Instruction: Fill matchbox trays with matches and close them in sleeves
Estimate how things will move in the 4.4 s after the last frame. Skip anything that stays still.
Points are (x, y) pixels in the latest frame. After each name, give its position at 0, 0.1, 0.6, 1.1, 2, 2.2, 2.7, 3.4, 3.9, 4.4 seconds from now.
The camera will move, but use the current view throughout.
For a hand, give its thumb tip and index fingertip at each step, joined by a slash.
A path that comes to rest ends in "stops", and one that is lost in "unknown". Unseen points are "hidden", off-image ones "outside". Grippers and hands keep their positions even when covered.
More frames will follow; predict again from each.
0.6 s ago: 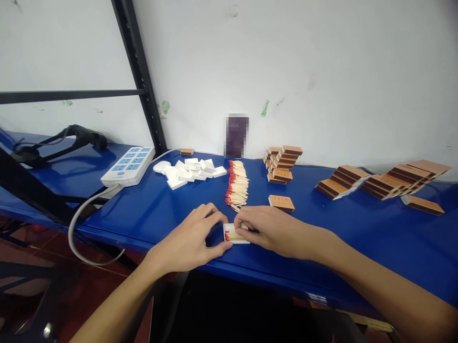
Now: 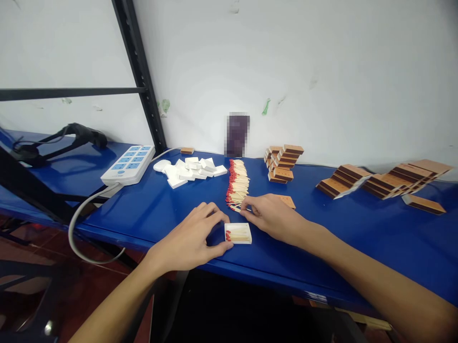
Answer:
red-tipped match: hidden hidden hidden hidden hidden hidden hidden hidden (237, 210) (235, 226)
right hand: (243, 211)/(244, 216) (243, 210)/(245, 216) (242, 213)/(242, 216) (242, 216)/(244, 223) (243, 212)/(248, 219) (242, 222)/(246, 227) (250, 211)/(251, 212) (248, 206)/(248, 210) (248, 207)/(249, 212) (248, 225)/(250, 231)

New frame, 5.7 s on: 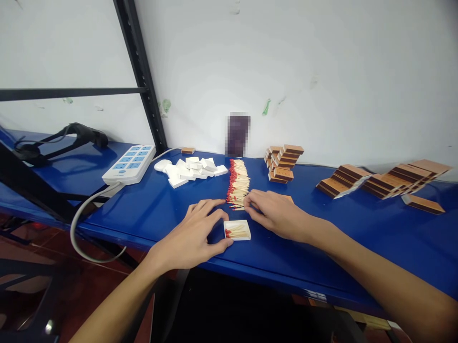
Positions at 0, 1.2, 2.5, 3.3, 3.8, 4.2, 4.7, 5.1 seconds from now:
red-tipped match: hidden (238, 210) (235, 230) hidden hidden hidden hidden hidden
left hand: (232, 241)/(228, 228) (233, 241)/(231, 227) (232, 242)/(231, 227) (233, 244)/(233, 222) (232, 241)/(230, 236) (232, 241)/(222, 240) (231, 240)/(230, 230) (232, 241)/(233, 239)
right hand: (247, 208)/(249, 214) (250, 211)/(252, 215) (240, 230)/(241, 233) (248, 205)/(244, 207) (247, 203)/(245, 205) (244, 199)/(242, 203) (244, 230)/(244, 232) (241, 236)/(239, 239)

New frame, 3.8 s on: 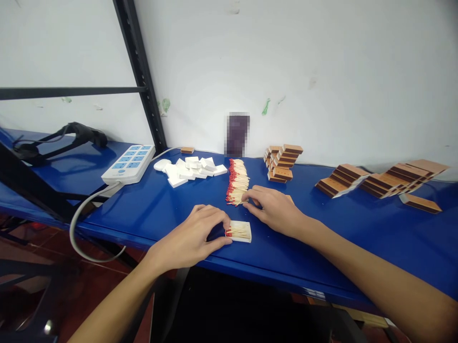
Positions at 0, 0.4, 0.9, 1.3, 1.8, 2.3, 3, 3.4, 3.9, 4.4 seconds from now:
white matchbox tray: (238, 232) (239, 232) (236, 231) (236, 232) (238, 231) (238, 232) (238, 231) (237, 229) (233, 223) (235, 225)
left hand: (232, 240)/(230, 235) (232, 240)/(222, 239) (231, 239)/(230, 229) (231, 240)/(233, 238) (232, 239)/(236, 232) (232, 240)/(236, 232) (232, 237)/(235, 232) (229, 233)/(239, 233) (228, 233)/(230, 223) (230, 234)/(234, 226)
right hand: (246, 203)/(244, 205) (243, 198)/(242, 202) (243, 229)/(243, 231) (241, 235)/(239, 238) (246, 208)/(249, 210) (247, 204)/(246, 208) (244, 213)/(245, 215) (249, 211)/(250, 217) (242, 222)/(247, 227) (243, 207)/(237, 211)

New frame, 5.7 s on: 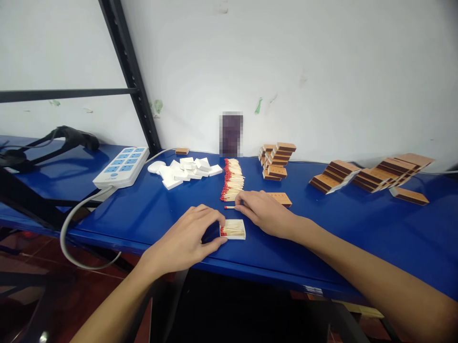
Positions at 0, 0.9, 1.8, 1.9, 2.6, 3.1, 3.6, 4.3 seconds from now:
red-tipped match: (230, 208) (233, 208) (229, 207) (225, 216) hidden hidden hidden hidden
left hand: (225, 237)/(225, 231) (222, 232)/(219, 226) (222, 232)/(220, 220) (221, 232)/(222, 218) (224, 234)/(229, 228) (226, 236)/(230, 229) (226, 236)/(231, 229) (224, 236)/(225, 226)
right hand: (237, 204)/(238, 209) (240, 206)/(241, 211) (238, 210)/(238, 213) (235, 215)/(234, 217) (237, 200)/(238, 205) (239, 201)/(241, 208) (239, 201)/(241, 208) (240, 204)/(243, 212)

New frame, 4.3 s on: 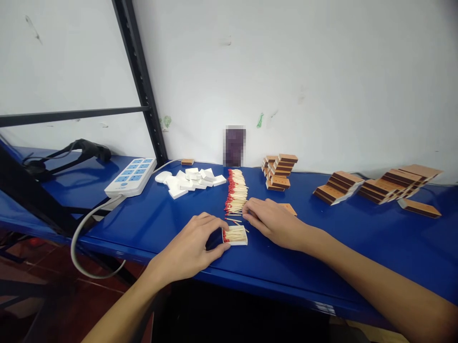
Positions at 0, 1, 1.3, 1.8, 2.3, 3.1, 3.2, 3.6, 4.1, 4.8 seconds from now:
red-tipped match: hidden hidden hidden hidden hidden hidden hidden (233, 217) (231, 227) hidden
left hand: (229, 245)/(230, 236) (223, 238)/(220, 232) (224, 240)/(224, 230) (224, 242)/(240, 234) (225, 242)/(232, 220) (230, 243)/(240, 234) (230, 243)/(240, 234) (229, 244)/(237, 236) (227, 242)/(229, 223) (230, 242)/(234, 234)
right hand: (244, 214)/(248, 222) (242, 217)/(245, 222) (237, 223)/(239, 226) (246, 220)/(249, 225) (239, 227)/(239, 230) (244, 213)/(245, 216) (242, 213)/(243, 215) (240, 216)/(242, 219) (240, 226)/(241, 230) (245, 212)/(245, 218)

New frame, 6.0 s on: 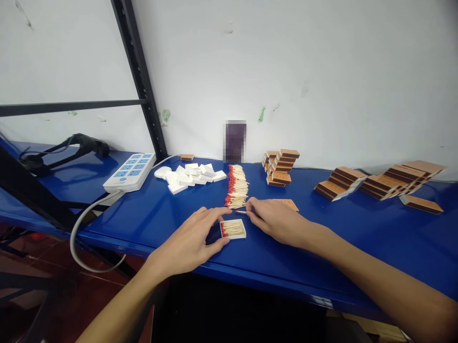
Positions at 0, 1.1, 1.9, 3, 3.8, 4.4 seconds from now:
red-tipped match: (240, 212) (236, 221) hidden hidden hidden hidden
left hand: (228, 239)/(234, 211) (229, 237)/(239, 222) (230, 242)/(240, 236) (229, 239)/(240, 227) (228, 241)/(235, 216) (228, 239)/(233, 213)

